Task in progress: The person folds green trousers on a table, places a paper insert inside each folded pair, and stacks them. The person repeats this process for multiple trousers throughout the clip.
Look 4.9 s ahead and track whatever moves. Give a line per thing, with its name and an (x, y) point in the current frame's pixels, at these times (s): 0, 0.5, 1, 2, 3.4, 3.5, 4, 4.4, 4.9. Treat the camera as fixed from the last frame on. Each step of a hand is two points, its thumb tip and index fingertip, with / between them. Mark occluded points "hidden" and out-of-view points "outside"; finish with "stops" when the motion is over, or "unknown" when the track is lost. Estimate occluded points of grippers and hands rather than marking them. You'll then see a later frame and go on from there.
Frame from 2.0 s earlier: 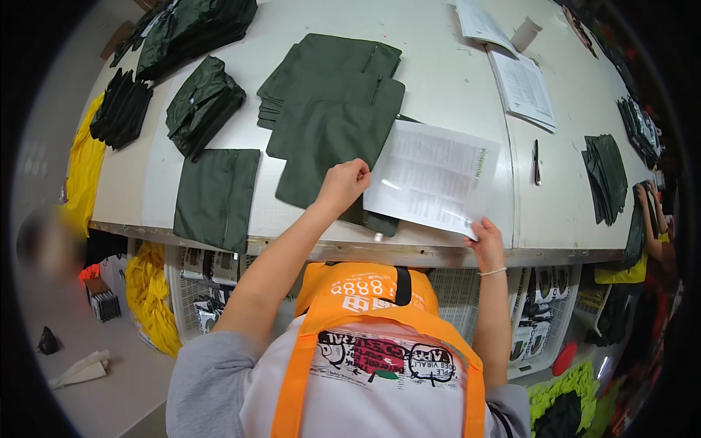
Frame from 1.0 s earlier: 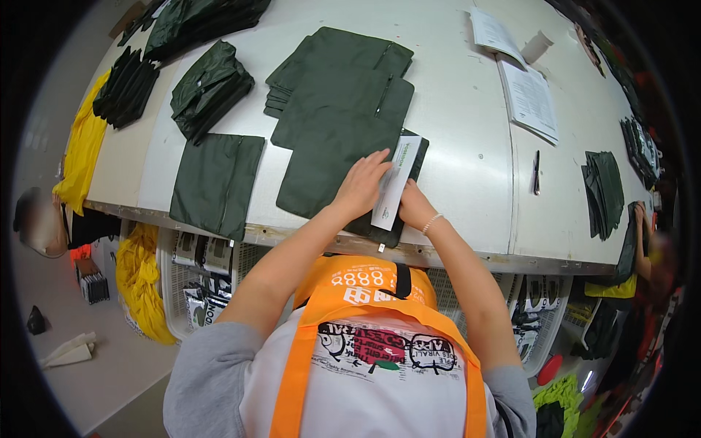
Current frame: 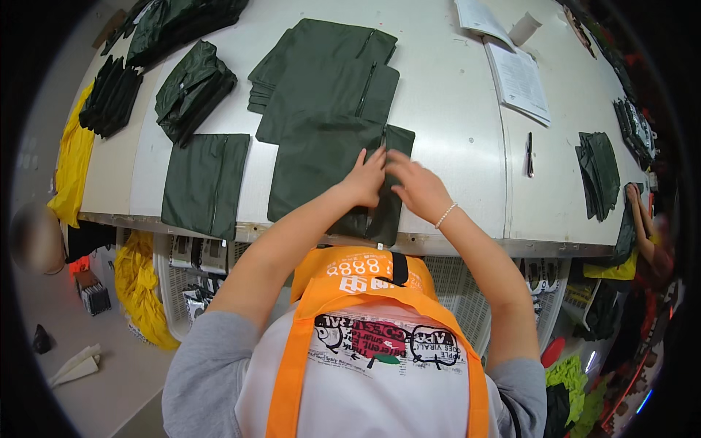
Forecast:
dark green fabric pouch: (336, 176) (345, 187) (236, 163) (212, 179) stops
dark green fabric pouch: (326, 95) (326, 95) (326, 95) (365, 40) (341, 135) (341, 135) (346, 134) (349, 133) (350, 138)
glossy printed paper insert: (519, 81) (519, 81) (519, 81) (519, 75) (406, 184) (406, 185) (406, 183) (413, 181) (471, 162)
left hand: (379, 193)/(391, 160) (338, 170)/(327, 146) (225, 163)/(202, 150) (339, 142)/(327, 115) (360, 178)/(354, 150) (361, 178)/(354, 150) unknown
right hand: (398, 187)/(394, 172) (391, 196)/(400, 189) (277, 170)/(280, 170) (511, 114)/(511, 113) (465, 218)/(459, 213) (465, 220)/(459, 215) (456, 225)/(451, 210) (457, 219)/(447, 211) (497, 203)/(496, 199)

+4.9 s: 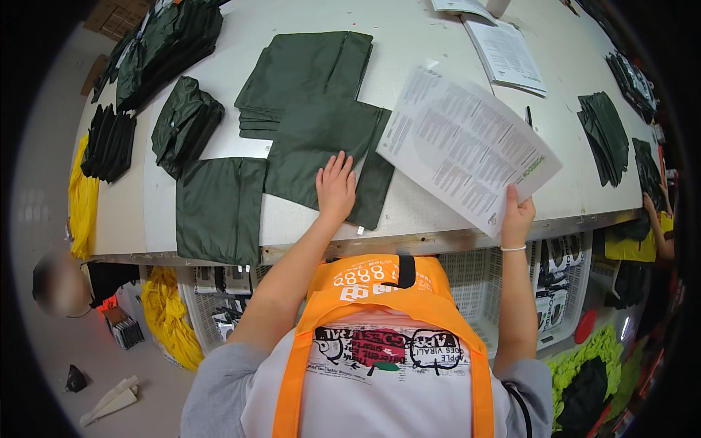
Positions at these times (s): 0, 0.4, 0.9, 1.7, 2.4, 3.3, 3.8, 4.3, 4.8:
dark green fabric pouch: (326, 159) (335, 158) (357, 169) (346, 172) (347, 180) (354, 183) (272, 171) (210, 211) (211, 212)
dark green fabric pouch: (313, 69) (313, 69) (313, 69) (313, 69) (313, 69) (313, 69) (313, 69) (313, 69) (312, 84)
glossy printed paper insert: (469, 151) (445, 201) (441, 188) (396, 189) (398, 191) (386, 156) hidden hidden hidden
left hand: (352, 175)/(350, 159) (364, 180)/(364, 160) (395, 199)/(394, 175) (386, 202)/(394, 171) (405, 203)/(406, 163) (404, 217)/(400, 173) (256, 212)/(237, 190) (227, 209)/(205, 206) (349, 111)/(328, 88)
right hand: (504, 187)/(502, 183) (496, 208)/(492, 209) (466, 192)/(464, 194) (408, 199)/(396, 190) (432, 192)/(428, 188) (423, 195)/(434, 192) (339, 186)/(344, 195) (442, 74)/(453, 65) (504, 84)/(506, 88)

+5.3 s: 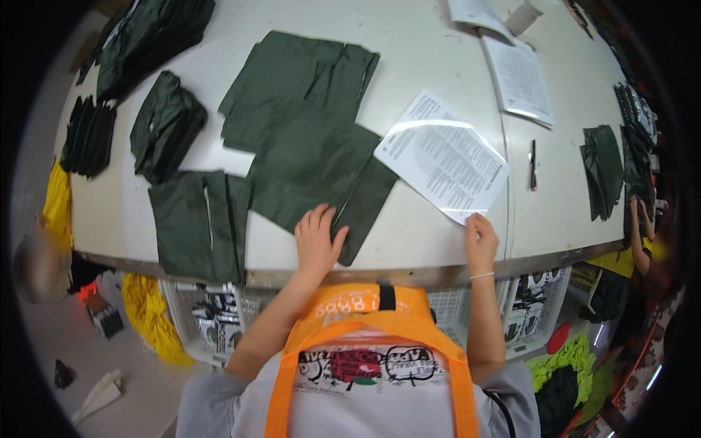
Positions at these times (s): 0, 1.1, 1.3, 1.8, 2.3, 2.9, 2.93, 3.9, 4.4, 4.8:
dark green fabric pouch: (320, 181) (326, 169) (322, 174) (336, 178) (337, 195) (330, 194) (330, 194) (332, 206) (333, 204) (339, 206)
glossy printed paper insert: (442, 158) (381, 247) (425, 224) (432, 207) (408, 212) (405, 214) (405, 214) (395, 214) (391, 220) (399, 211)
left hand: (343, 231)/(333, 209) (343, 201)/(343, 206) (342, 199)/(340, 188) (369, 208)/(369, 194) (378, 218)/(377, 202) (378, 216)/(375, 198) (379, 216)/(376, 199) (332, 187)/(321, 165) (288, 160)/(275, 158) (284, 162)/(290, 163)
right hand: (468, 222)/(475, 216) (447, 252)/(442, 247) (482, 252)/(477, 245) (476, 240)/(473, 236) (411, 237)/(411, 222) (409, 240)/(409, 220) (406, 238)/(407, 219) (402, 238)/(401, 217) (393, 241)/(394, 220) (384, 208)/(386, 197)

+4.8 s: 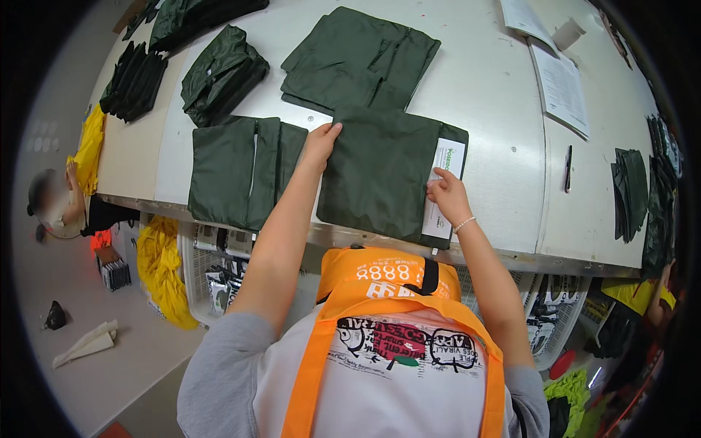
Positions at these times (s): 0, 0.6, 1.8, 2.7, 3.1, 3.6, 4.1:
glossy printed paper insert: (444, 186) (442, 197) (428, 196) (438, 188) (433, 189) (433, 178) (437, 185)
left hand: (339, 124)/(343, 127) (336, 126)/(340, 127) (399, 196)/(393, 158) (331, 164)/(325, 150) (438, 206)/(448, 172) (430, 202)/(437, 171) (425, 221)/(443, 174)
right hand: (429, 182)/(431, 174) (452, 193)/(456, 192) (440, 190)/(437, 194) (446, 183)/(441, 183) (435, 199)/(425, 188) (464, 188)/(462, 188) (446, 230)/(446, 223)

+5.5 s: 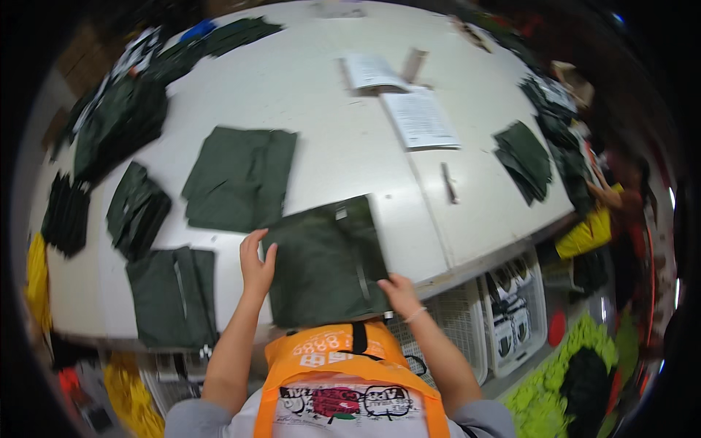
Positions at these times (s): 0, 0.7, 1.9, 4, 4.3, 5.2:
dark green fabric pouch: (324, 263) (176, 299) (173, 292) stops
dark green fabric pouch: (241, 177) (241, 177) (281, 270) (273, 268) (274, 265) (269, 253)
glossy printed paper insert: (421, 119) (421, 119) (425, 121) (397, 262) (378, 280) (361, 274)
left hand: (274, 247)/(265, 232) (256, 327)/(249, 325) (303, 277)/(292, 246) (295, 272)/(292, 267) (295, 269)/(291, 262) (303, 266)/(297, 257)
right hand: (380, 282)/(388, 285) (208, 312)/(216, 313) (407, 149)/(415, 142) (445, 274)/(444, 267) (427, 273)/(424, 267) (410, 262)/(407, 261)

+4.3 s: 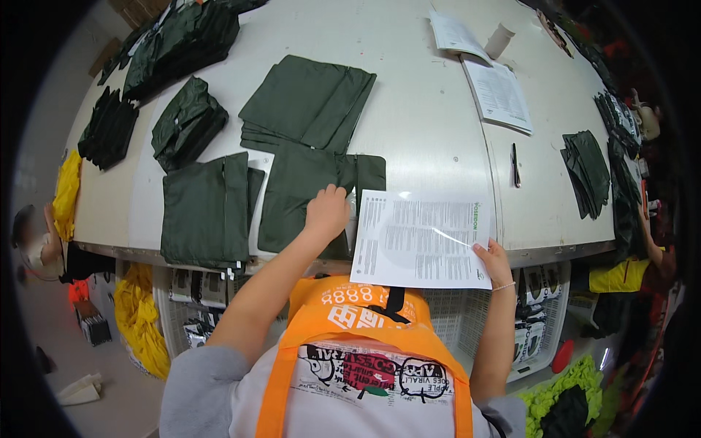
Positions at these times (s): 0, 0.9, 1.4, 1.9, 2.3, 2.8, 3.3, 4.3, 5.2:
dark green fabric pouch: (320, 200) (318, 186) (316, 186) (331, 202) (345, 208) (352, 213) (340, 207) (338, 207) (339, 195)
glossy printed paper insert: (423, 240) (408, 229) (411, 221) (442, 212) (469, 180) (469, 180) (470, 174) (480, 204) (430, 204)
left hand: (343, 206)/(341, 199) (353, 204)/(349, 193) (359, 201)/(355, 187) (306, 173)/(290, 162) (304, 180)/(286, 173) (299, 179)/(290, 178) (352, 210)/(346, 178) (362, 207)/(358, 207) (378, 203)/(377, 192)
right hand: (475, 245)/(472, 238) (460, 229)/(457, 228) (461, 229)/(458, 225) (488, 228)/(488, 225) (489, 209)/(507, 206) (391, 206)/(401, 173) (468, 204)/(484, 199) (505, 227)/(508, 224) (463, 209)/(458, 208)

